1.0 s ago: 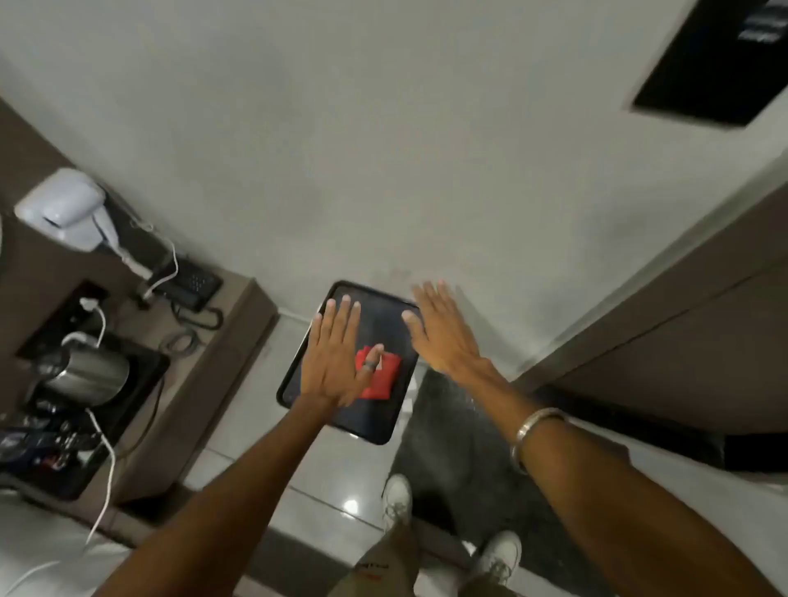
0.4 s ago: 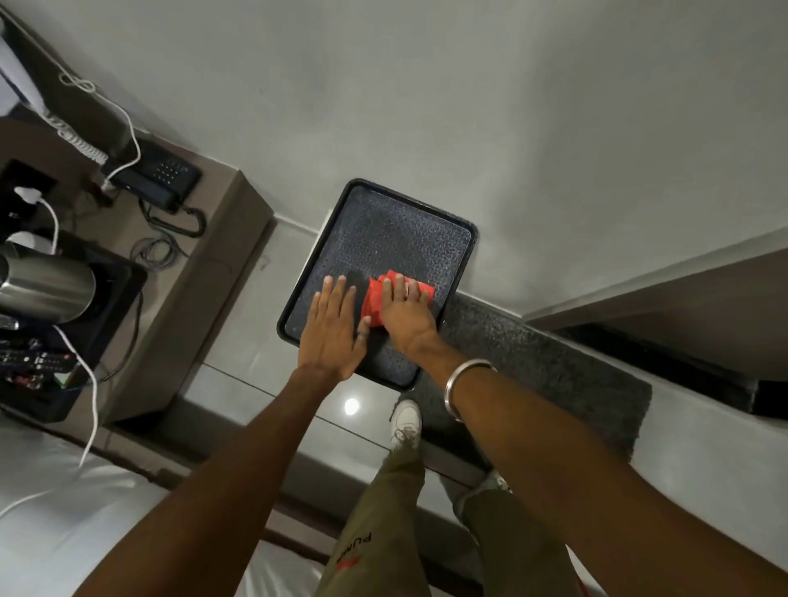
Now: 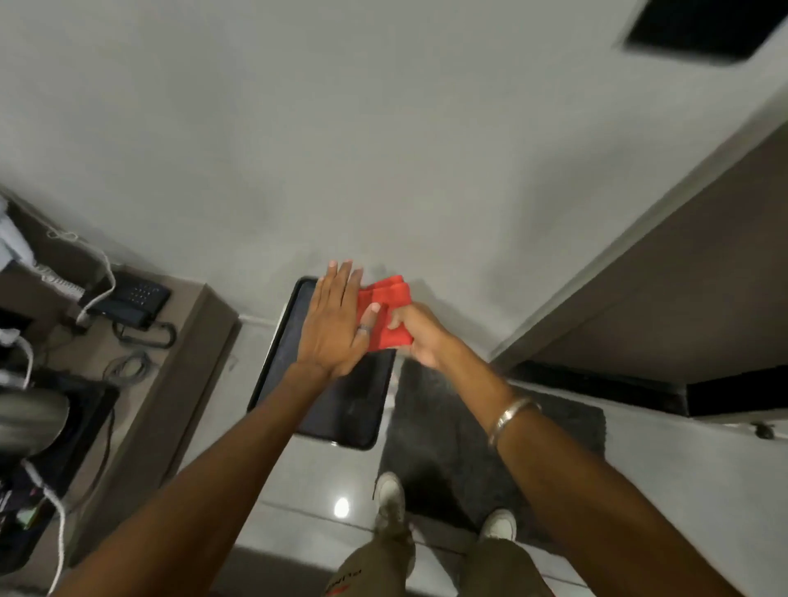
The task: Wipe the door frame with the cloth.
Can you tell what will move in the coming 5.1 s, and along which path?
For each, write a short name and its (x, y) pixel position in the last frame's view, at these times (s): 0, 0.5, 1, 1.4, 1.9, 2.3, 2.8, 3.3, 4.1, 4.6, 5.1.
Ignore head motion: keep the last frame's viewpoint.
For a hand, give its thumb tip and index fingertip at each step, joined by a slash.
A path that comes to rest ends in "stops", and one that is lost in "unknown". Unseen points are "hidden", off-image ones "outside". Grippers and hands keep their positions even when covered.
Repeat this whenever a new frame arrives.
red cloth: (385, 313) outside outside outside outside outside outside hidden hidden hidden hidden
left hand: (372, 304)/(355, 269) (729, 106)/outside outside unknown
right hand: (393, 332)/(376, 315) outside (736, 136)/outside (782, 104)/outside (785, 61)/outside outside outside outside unknown

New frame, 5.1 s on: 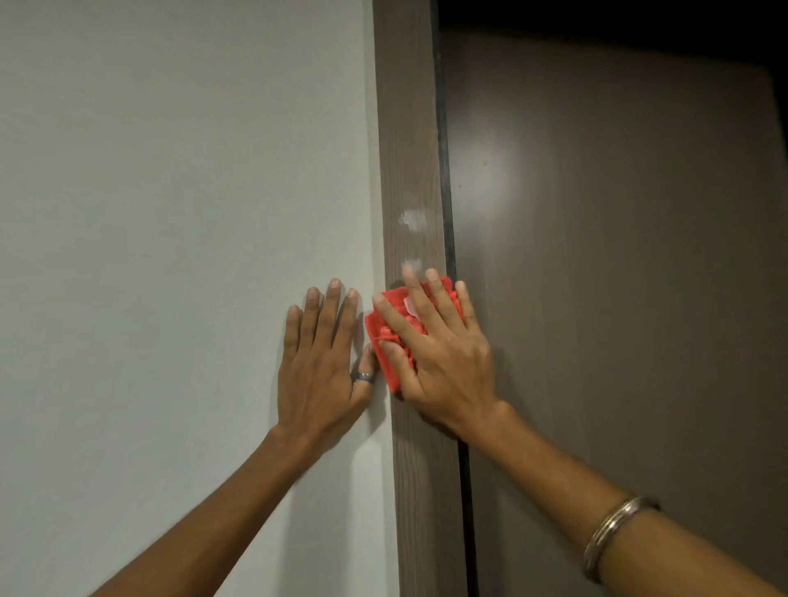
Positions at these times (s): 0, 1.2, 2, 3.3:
red cloth: (412, 330) (403, 80) (412, 276) outside
left hand: (368, 344)/(343, 289) (362, 213)/(332, 162) (375, 377)/(349, 323) outside
right hand: (388, 326)/(390, 278) (377, 54)/(385, 23) (380, 284)/(405, 239) outside

